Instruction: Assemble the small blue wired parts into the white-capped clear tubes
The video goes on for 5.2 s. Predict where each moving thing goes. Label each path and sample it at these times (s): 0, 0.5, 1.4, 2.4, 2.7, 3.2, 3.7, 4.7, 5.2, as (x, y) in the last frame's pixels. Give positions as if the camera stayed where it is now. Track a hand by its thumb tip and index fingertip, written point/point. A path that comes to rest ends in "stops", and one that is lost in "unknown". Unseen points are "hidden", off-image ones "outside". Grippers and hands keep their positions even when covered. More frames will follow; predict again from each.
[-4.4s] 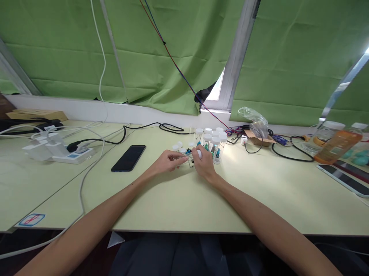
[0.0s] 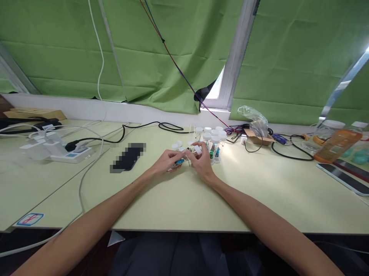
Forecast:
clear tube with white base: (178, 164) (179, 165) (180, 165) (183, 165) (184, 166) (184, 163) (179, 153) stops
white tube cap: (198, 150) (199, 152) (200, 153) (201, 152) (200, 149) (196, 153) (190, 149) (177, 141) (176, 142)
left hand: (185, 152)/(186, 161) (187, 155)/(187, 164) (188, 156)/(187, 165) (190, 155)/(189, 165) (192, 158)/(190, 166) (189, 152)/(190, 158) (184, 149)/(180, 149) (180, 145)/(180, 134) (181, 147)/(181, 137)
right hand: (187, 151)/(192, 147) (190, 148)/(196, 155) (194, 148)/(195, 155) (195, 147)/(197, 151) (193, 145)/(199, 145) (187, 149)/(194, 141) (185, 153)/(188, 142) (185, 153)/(188, 159) (174, 165)/(185, 172)

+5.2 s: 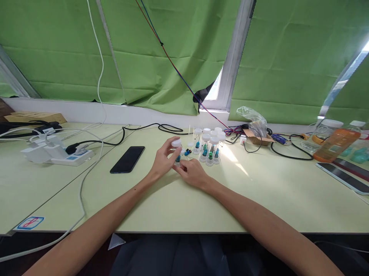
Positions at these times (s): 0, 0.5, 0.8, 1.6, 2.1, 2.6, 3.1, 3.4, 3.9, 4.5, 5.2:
clear tube with white base: (177, 156) (176, 157) (174, 157) (174, 157) (174, 157) (176, 155) (178, 155) (176, 151) (188, 151) (216, 158) (218, 157)
white tube cap: (176, 143) (171, 141) (168, 141) (168, 142) (168, 142) (171, 141) (175, 141) (174, 136) (189, 133) (220, 146) (222, 146)
left hand: (181, 148)/(181, 139) (179, 147)/(175, 138) (176, 144)/(173, 138) (174, 142)/(175, 139) (174, 142)/(175, 140) (181, 149)/(175, 136) (183, 154)/(178, 137) (181, 149)/(176, 133) (192, 143)/(191, 129) (224, 156)/(225, 144) (224, 153)/(227, 143)
right hand: (174, 166)/(185, 173) (175, 161)/(185, 166) (172, 170)/(181, 168) (173, 172)/(179, 172) (173, 172)/(178, 171) (177, 168)/(182, 167) (177, 165)/(185, 168) (174, 169)/(181, 174) (166, 183)/(174, 187) (166, 187)/(166, 190) (167, 187)/(168, 189)

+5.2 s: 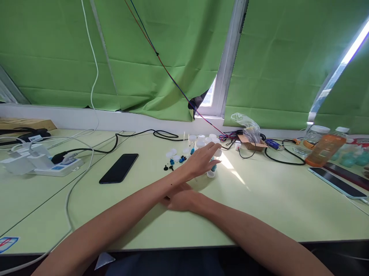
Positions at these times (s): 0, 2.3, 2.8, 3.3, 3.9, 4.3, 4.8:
left hand: (219, 161)/(222, 150) (201, 139)/(197, 138) (194, 138)/(191, 138) (187, 136)/(187, 139) (189, 137)/(187, 139) unknown

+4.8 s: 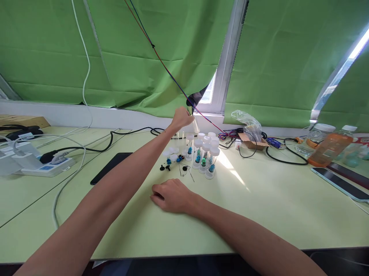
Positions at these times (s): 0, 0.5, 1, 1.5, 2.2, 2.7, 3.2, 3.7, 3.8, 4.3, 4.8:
empty clear tube: (195, 127) (170, 130) (155, 157) (157, 156) (163, 157) (162, 157) (155, 148) stops
left hand: (192, 119)/(191, 122) (158, 133)/(160, 134) (148, 156)/(150, 162) (157, 154)/(161, 163) (164, 164)/(165, 165) (171, 165)/(167, 164) (159, 155)/(155, 155) (163, 157)/(159, 154) (162, 156)/(156, 152) (170, 165)/(170, 160) (171, 166)/(172, 164)
right hand: (155, 197)/(160, 201) (156, 186)/(160, 191) (167, 171)/(169, 157) (169, 171)/(171, 160) (171, 173)/(173, 158) (167, 174)/(170, 160) (168, 172)/(167, 169) (163, 181)/(161, 185) (163, 182)/(161, 185) (158, 191)/(161, 194) (158, 190)/(160, 194)

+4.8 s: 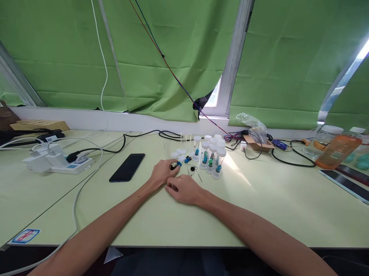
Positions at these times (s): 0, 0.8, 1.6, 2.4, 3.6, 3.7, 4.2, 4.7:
small blue wired part: (178, 164) (175, 167) (181, 169) (176, 165) (171, 157) (171, 157) (172, 158) (176, 161)
left hand: (179, 166)/(179, 164) (178, 167)/(182, 168) (181, 169)/(184, 167) (179, 163)/(178, 168) (176, 156)/(173, 159) (176, 157)/(173, 159) (178, 158)/(173, 160) (181, 162)/(177, 163)
right hand: (168, 188)/(170, 191) (181, 168)/(179, 166) (186, 172)/(180, 161) (184, 172)/(180, 162) (190, 168)/(186, 158) stops

